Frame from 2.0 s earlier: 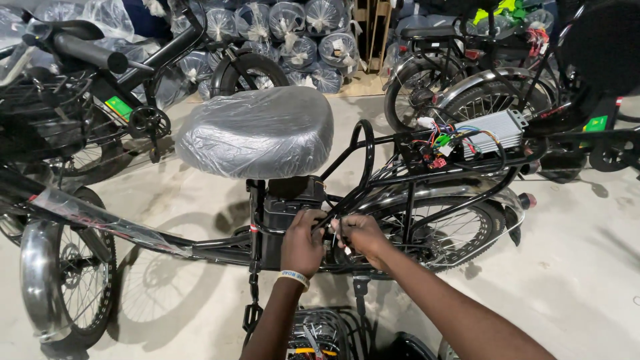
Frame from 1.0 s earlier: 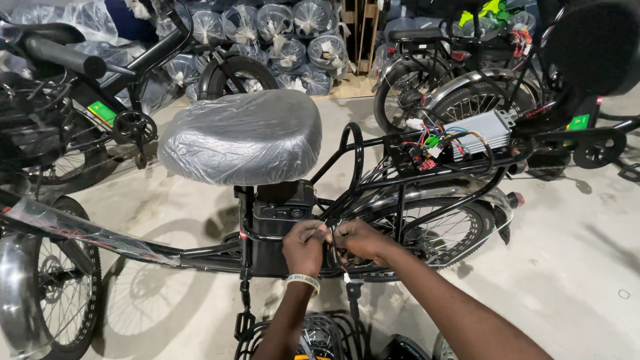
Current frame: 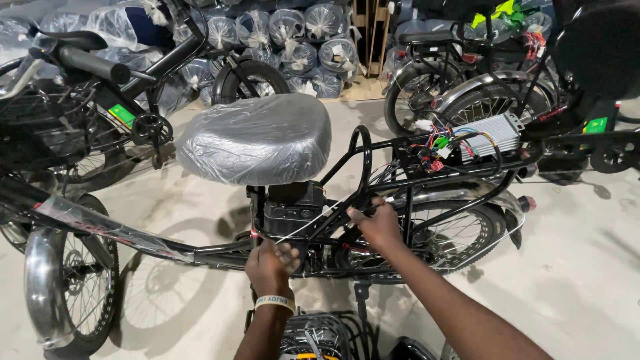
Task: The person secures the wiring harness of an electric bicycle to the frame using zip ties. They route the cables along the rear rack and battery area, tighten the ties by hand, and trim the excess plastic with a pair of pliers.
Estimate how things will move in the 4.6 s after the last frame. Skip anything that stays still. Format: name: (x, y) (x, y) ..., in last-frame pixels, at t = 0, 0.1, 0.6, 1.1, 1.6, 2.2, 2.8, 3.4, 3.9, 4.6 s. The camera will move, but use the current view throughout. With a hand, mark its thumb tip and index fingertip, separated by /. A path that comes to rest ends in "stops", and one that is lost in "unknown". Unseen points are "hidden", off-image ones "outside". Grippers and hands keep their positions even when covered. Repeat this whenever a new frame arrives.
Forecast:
white zip tie: (303, 227) (304, 231) (309, 231) (337, 242) (337, 251) (336, 255) (340, 265) (338, 254) (337, 233) (337, 208)
left hand: (268, 241)/(275, 244) (267, 239)/(272, 246) (273, 248)/(272, 257) (316, 260)/(303, 262) (332, 275)/(322, 273) (339, 278)/(331, 272) (345, 287)/(339, 282) (343, 273)/(339, 266) (333, 231)/(328, 228) (342, 213)/(338, 204)
right hand: (349, 209)/(368, 206) (348, 208)/(360, 213) (350, 207)/(366, 200) (351, 206)/(360, 204) (349, 210)/(357, 201) (349, 205)/(362, 210) (349, 205)/(363, 209) (350, 210)/(359, 215) (348, 208)/(356, 205) (361, 210)/(375, 201)

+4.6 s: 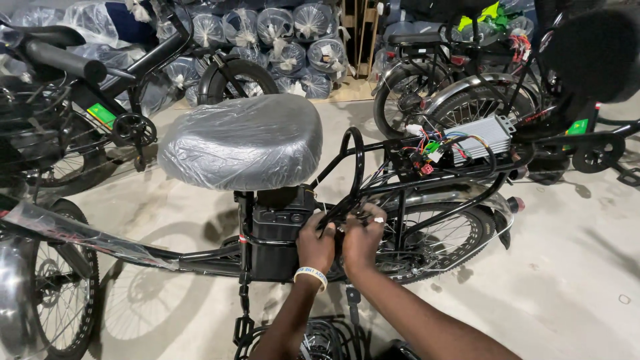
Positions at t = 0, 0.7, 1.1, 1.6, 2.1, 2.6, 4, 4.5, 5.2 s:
white zip tie: (326, 215) (326, 208) (328, 207) (324, 199) (333, 225) (337, 227) (334, 237) (333, 237) (333, 231)
black cable with white connector: (371, 217) (364, 207) (372, 215) (366, 216) (367, 215) (359, 217) (357, 220) (357, 219) (366, 221)
left hand: (331, 221)/(328, 211) (339, 224)/(339, 217) (339, 224)/(333, 212) (338, 227)/(330, 213) (337, 226)/(338, 215) (336, 226)/(334, 215) (328, 243)/(329, 242) (328, 242)/(327, 242) (331, 234)/(330, 231)
right hand: (351, 217)/(365, 208) (352, 214)/(357, 201) (368, 222)/(375, 209) (332, 219)/(330, 215) (332, 217)/(332, 219) (346, 226)/(354, 220) (342, 227)/(340, 227) stops

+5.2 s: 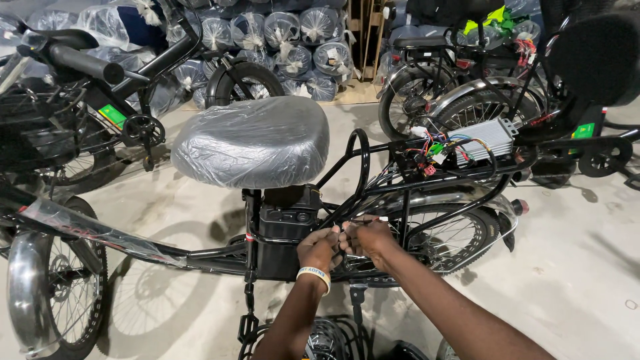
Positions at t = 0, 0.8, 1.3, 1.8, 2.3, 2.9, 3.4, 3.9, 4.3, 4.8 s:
white zip tie: (339, 229) (338, 232) (354, 229) (345, 235) (337, 235) (333, 233) stops
black cable with white connector: (372, 220) (364, 230) hidden hidden hidden hidden (371, 204) (364, 222) (372, 243) (367, 244)
left hand: (338, 232)/(336, 230) (336, 242)/(335, 248) (362, 252)/(359, 255) (356, 256)/(347, 261) (333, 254)/(329, 268) (332, 243)/(333, 252) (327, 260)/(335, 259) (325, 259)/(330, 255) stops
right hand: (347, 229)/(346, 226) (343, 238)/(342, 240) (348, 225)/(348, 233) (347, 235)/(341, 231) (335, 223)/(343, 225) (343, 217)/(348, 215) (346, 223)/(363, 204) (348, 217)/(348, 215) (336, 221)/(334, 221) (337, 218)/(334, 220)

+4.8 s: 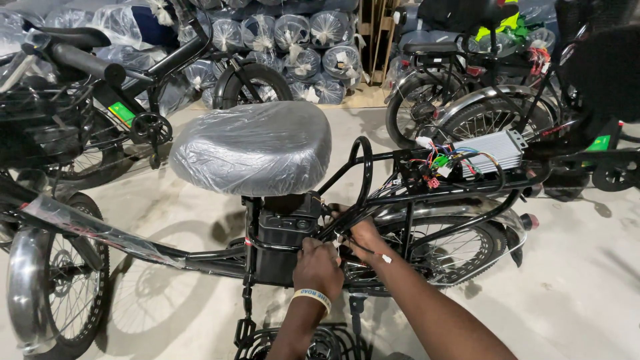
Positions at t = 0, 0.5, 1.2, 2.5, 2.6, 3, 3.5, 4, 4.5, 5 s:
black cable with white connector: (373, 252) (373, 252) (356, 229) (359, 262) (331, 252) (354, 270) (352, 245) (358, 249) (374, 257) (374, 255)
left hand: (332, 264)/(334, 262) (328, 260)/(329, 259) (335, 256)/(334, 256) (330, 234)/(335, 217) (334, 238)/(335, 217) (332, 237)/(341, 210) (337, 235)/(341, 215) stops
right hand: (343, 224)/(340, 226) (347, 228)/(351, 222) (345, 228)/(352, 231) (344, 238)/(346, 224) (339, 237)/(344, 224) (346, 233)/(349, 230) (357, 232)/(357, 232) (345, 243)/(345, 238) (356, 238)/(364, 238) (352, 249)/(350, 241)

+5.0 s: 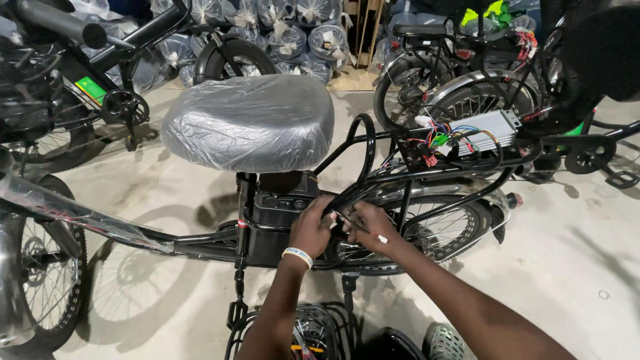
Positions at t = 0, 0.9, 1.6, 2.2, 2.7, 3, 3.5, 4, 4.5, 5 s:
black cable with white connector: (370, 233) (362, 229) (365, 200) (371, 195) (379, 188) (380, 190) (375, 191) hidden hidden hidden
left hand: (333, 213)/(338, 198) (337, 212)/(334, 201) (338, 215)/(337, 197) (340, 207)/(345, 190) (351, 210)/(349, 191) (348, 202)/(350, 187) (353, 198)/(350, 186) (353, 194)/(351, 175) (357, 192)/(354, 172) (370, 188)/(350, 169)
right hand: (348, 227)/(345, 220) (351, 216)/(353, 221) (365, 204)/(360, 204) (356, 196)/(361, 196) (360, 202)/(362, 202) (364, 190)/(365, 193) (365, 194)/(363, 200) (367, 191)/(379, 189) (363, 186)/(375, 180) (370, 205)/(374, 186)

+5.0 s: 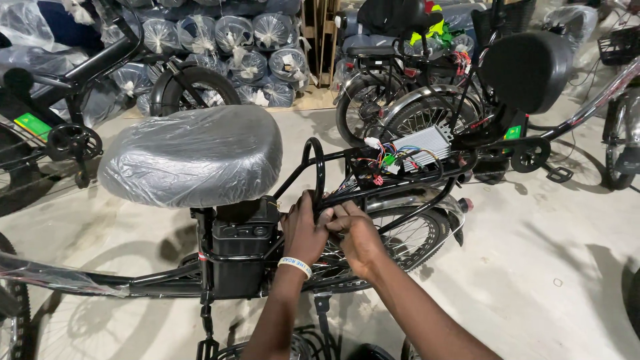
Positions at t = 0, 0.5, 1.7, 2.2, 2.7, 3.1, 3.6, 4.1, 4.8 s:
white zip tie: hidden hidden hidden hidden hidden hidden hidden (290, 286) (338, 227)
left hand: (327, 210)/(308, 192) (329, 212)/(326, 203) (325, 206)/(315, 188) (320, 220)/(314, 199) (283, 249)/(286, 245) (282, 274)/(288, 273) (275, 266)/(277, 266) (278, 267)/(278, 266) (330, 222)/(328, 238)
right hand: (329, 226)/(333, 206) (327, 191)/(333, 194) (336, 177)/(336, 188) (326, 199)/(334, 208) (295, 326)/(289, 340) (287, 353)/outside (274, 343)/(268, 345) (309, 298)/(307, 300) (347, 234)/(345, 233)

